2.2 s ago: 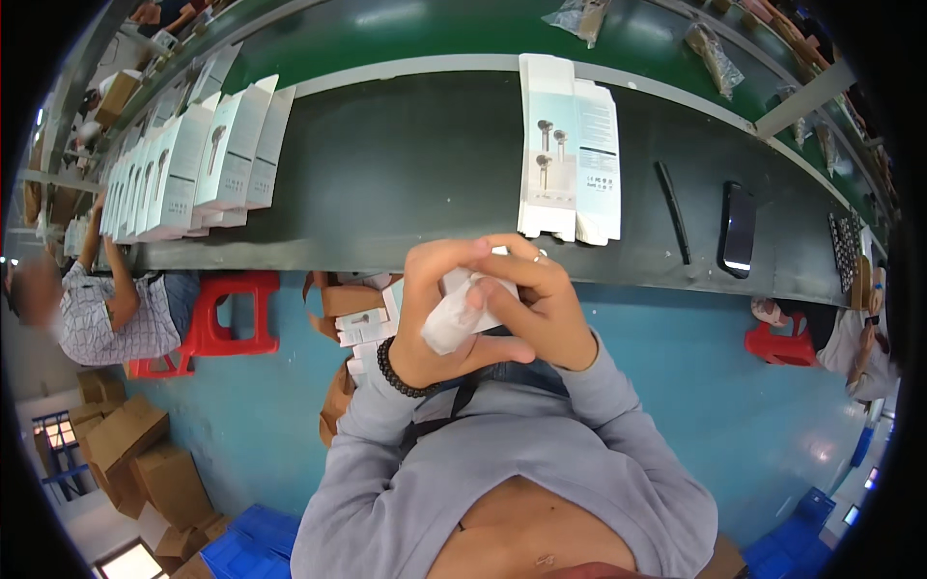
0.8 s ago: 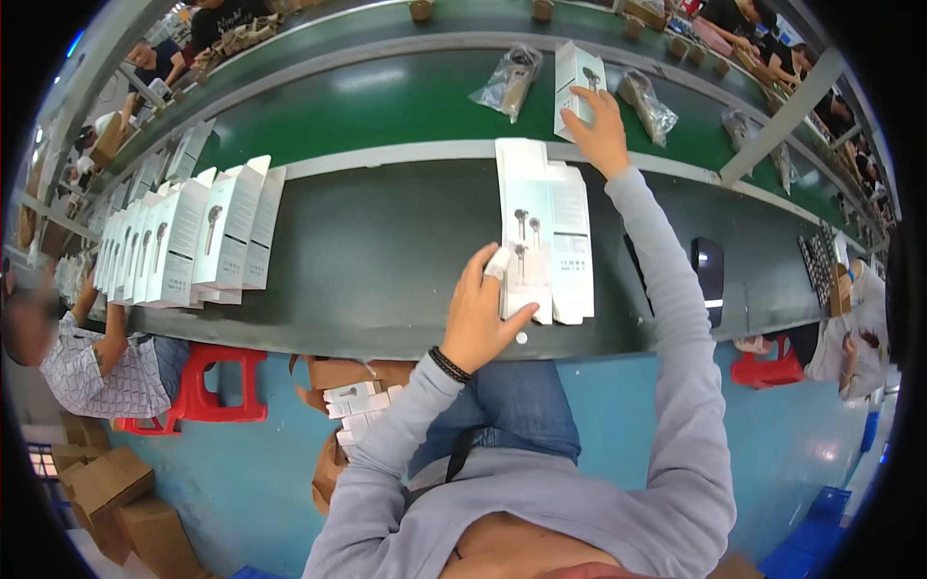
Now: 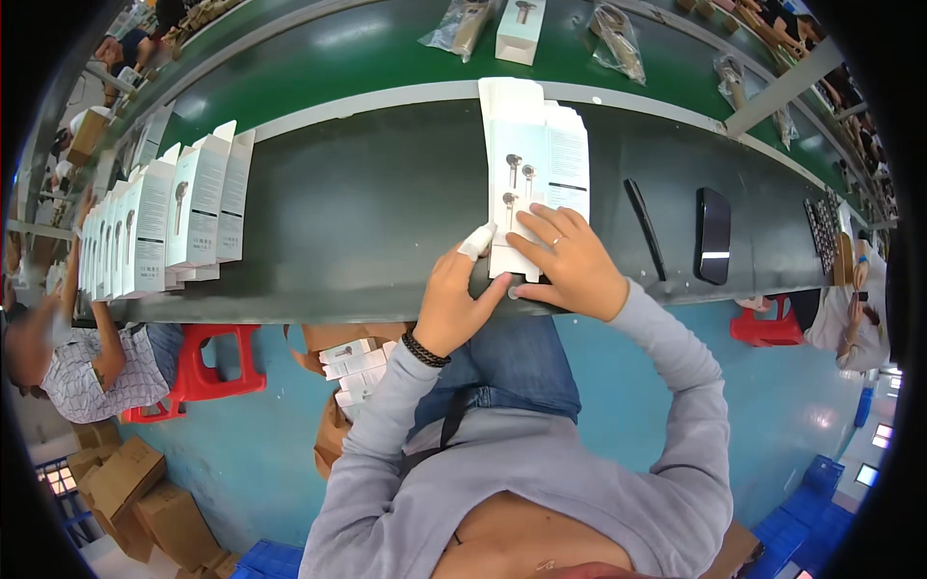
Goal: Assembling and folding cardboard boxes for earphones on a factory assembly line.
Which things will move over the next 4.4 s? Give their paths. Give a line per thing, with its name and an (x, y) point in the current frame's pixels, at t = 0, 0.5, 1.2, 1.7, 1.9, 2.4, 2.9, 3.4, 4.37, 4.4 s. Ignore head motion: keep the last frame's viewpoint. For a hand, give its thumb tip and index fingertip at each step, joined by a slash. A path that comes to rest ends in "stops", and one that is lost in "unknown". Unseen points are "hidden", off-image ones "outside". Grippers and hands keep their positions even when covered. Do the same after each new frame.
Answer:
white and pale blue product box: (536, 181) (550, 189) (413, 345) (443, 323) (427, 329) (502, 318) (491, 339) (491, 346) (438, 391) (433, 392)
left hand: (504, 278)/(485, 226) (507, 325)/(453, 245) (460, 364)/(460, 315) (443, 410)/(437, 311) (451, 456)/(465, 281) (515, 395)/(478, 303) (499, 353)/(464, 290) (486, 348)/(451, 308) (553, 428)/(543, 383) (552, 428)/(533, 376)
right hand: (523, 293)/(515, 242) (541, 296)/(536, 277) (544, 340)/(526, 279) (470, 359)/(463, 306) (481, 361)/(477, 285) (501, 361)/(502, 262) (516, 347)/(510, 291) (518, 344)/(511, 310) (486, 355)/(483, 328) (487, 356)/(486, 328)

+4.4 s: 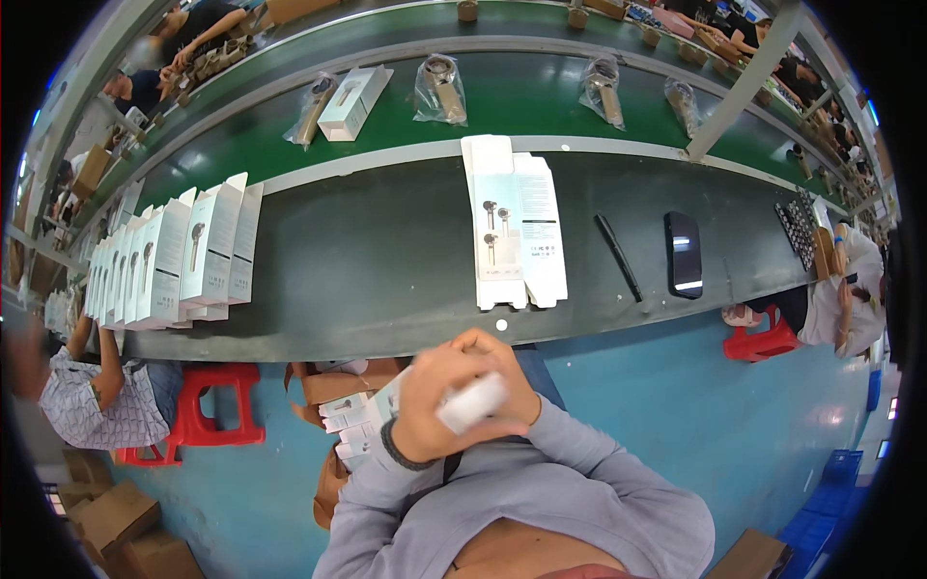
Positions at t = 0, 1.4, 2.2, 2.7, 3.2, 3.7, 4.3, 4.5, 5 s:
white and pale blue product box: (401, 401) hidden hidden hidden (335, 452) (531, 431) (569, 409) (556, 370) (388, 93)
left hand: (512, 431)/(479, 373) (390, 360)/(384, 348) (439, 321)/(437, 310) (396, 358)/(393, 348) (314, 480)/(303, 469) (467, 448)/(436, 418) (549, 438)/(499, 338) (522, 413)/(436, 324) (480, 320)/(456, 289)
right hand: (452, 373)/(448, 348) (436, 350)/(419, 329) (458, 361)/(431, 341) (473, 365)/(434, 329) (452, 407)/(441, 357) (543, 425)/(611, 337) (562, 429)/(562, 371) (582, 390)/(590, 290) (393, 122)/(371, 124)

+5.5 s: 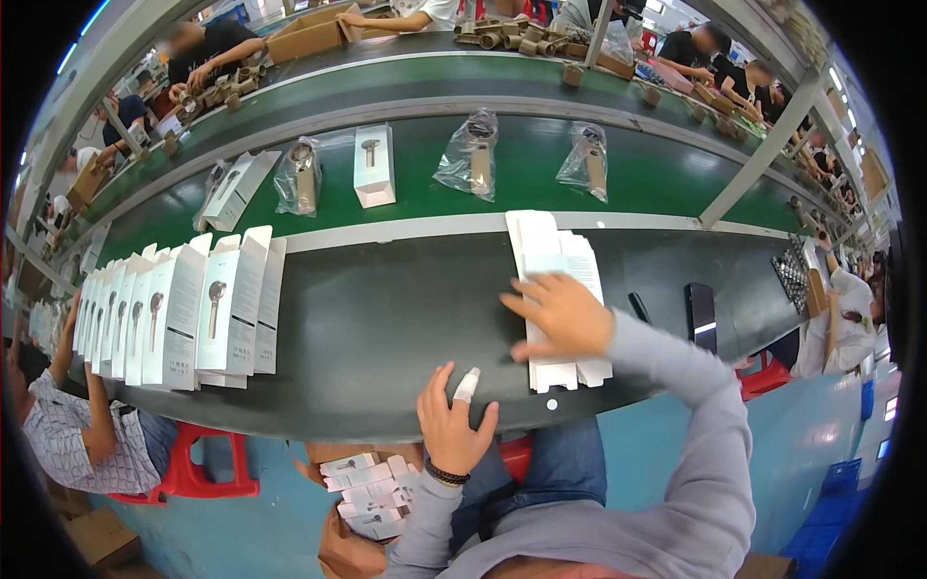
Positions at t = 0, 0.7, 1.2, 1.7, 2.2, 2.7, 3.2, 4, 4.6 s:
white and pale blue product box: (558, 297) (563, 333) (548, 446) (570, 438) (601, 418) (632, 443) (646, 454) (622, 457) (600, 408)
left hand: (490, 406)/(473, 375) (565, 436)/(568, 401) (564, 468)/(597, 426) (615, 498)/(583, 442) (639, 462)/(587, 411) (674, 459)/(664, 417) (665, 456)/(673, 431) (722, 454)/(728, 411) (720, 439)/(688, 298)
right hand: (519, 354)/(509, 296) (650, 401)/(650, 392) (647, 416)/(642, 400) (618, 465)/(602, 422) (669, 471)/(661, 381) (664, 477)/(667, 401) (691, 439)/(690, 411) (672, 431)/(672, 402) (686, 400)/(694, 317)

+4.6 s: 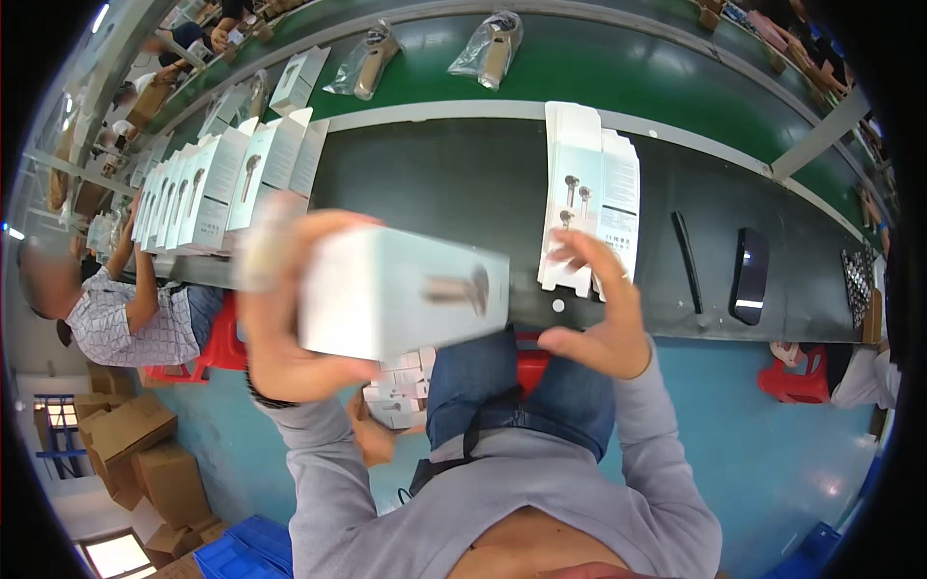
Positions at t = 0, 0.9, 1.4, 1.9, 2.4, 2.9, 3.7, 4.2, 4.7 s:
white and pale blue product box: (398, 294) (300, 86) stops
white and pale blue product box: (591, 198) (607, 203) (461, 302) (546, 354) (469, 408) (426, 412) (432, 360) (374, 41) (364, 57)
white and pale blue product box: hidden hidden (586, 198) (586, 198) (586, 198) (586, 198) (586, 198) (583, 201) (565, 194)
left hand: (383, 372)/(282, 186) (423, 96)/(360, 77) (478, 348)/(498, 310) (526, 409)/(537, 378) (471, 466)/(471, 407) (436, 419)/(380, 414) (447, 411)/(435, 305) (371, 66)/(328, 64) (470, 213)/(391, 96)
right hand: (534, 338)/(561, 233) (624, 279)/(630, 263) (579, 314)/(578, 303) (503, 432)/(551, 333) (474, 467)/(507, 354) (457, 422)/(449, 382) (463, 406)/(456, 305) (564, 303)/(559, 255) (629, 295)/(626, 275)

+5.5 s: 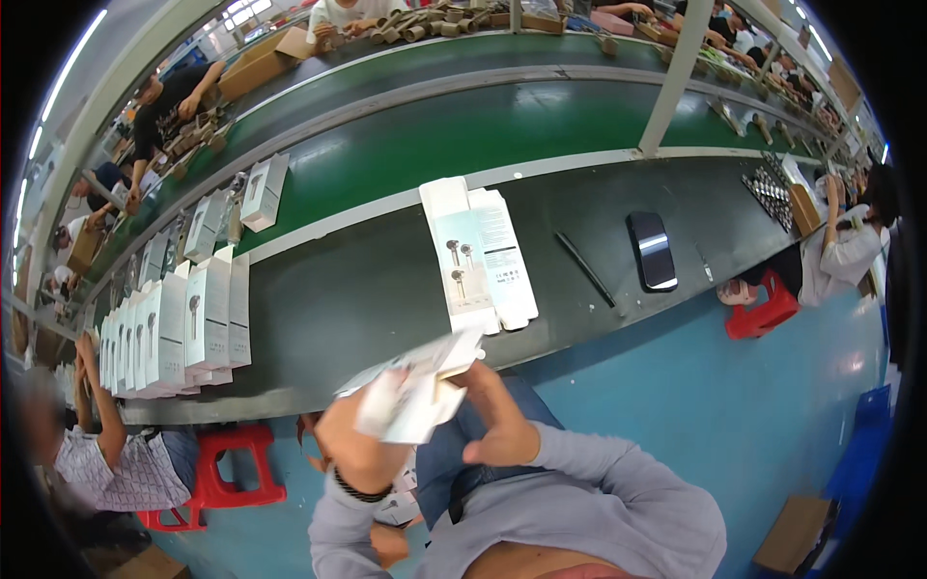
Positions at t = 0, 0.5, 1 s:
white and pale blue product box: (417, 384) (455, 387) (433, 405)
left hand: (406, 400)/(395, 368) (484, 462)/(435, 400) (442, 414)/(407, 379)
right hand: (460, 453)/(465, 352) (456, 445)/(456, 342) (456, 414)/(442, 364)

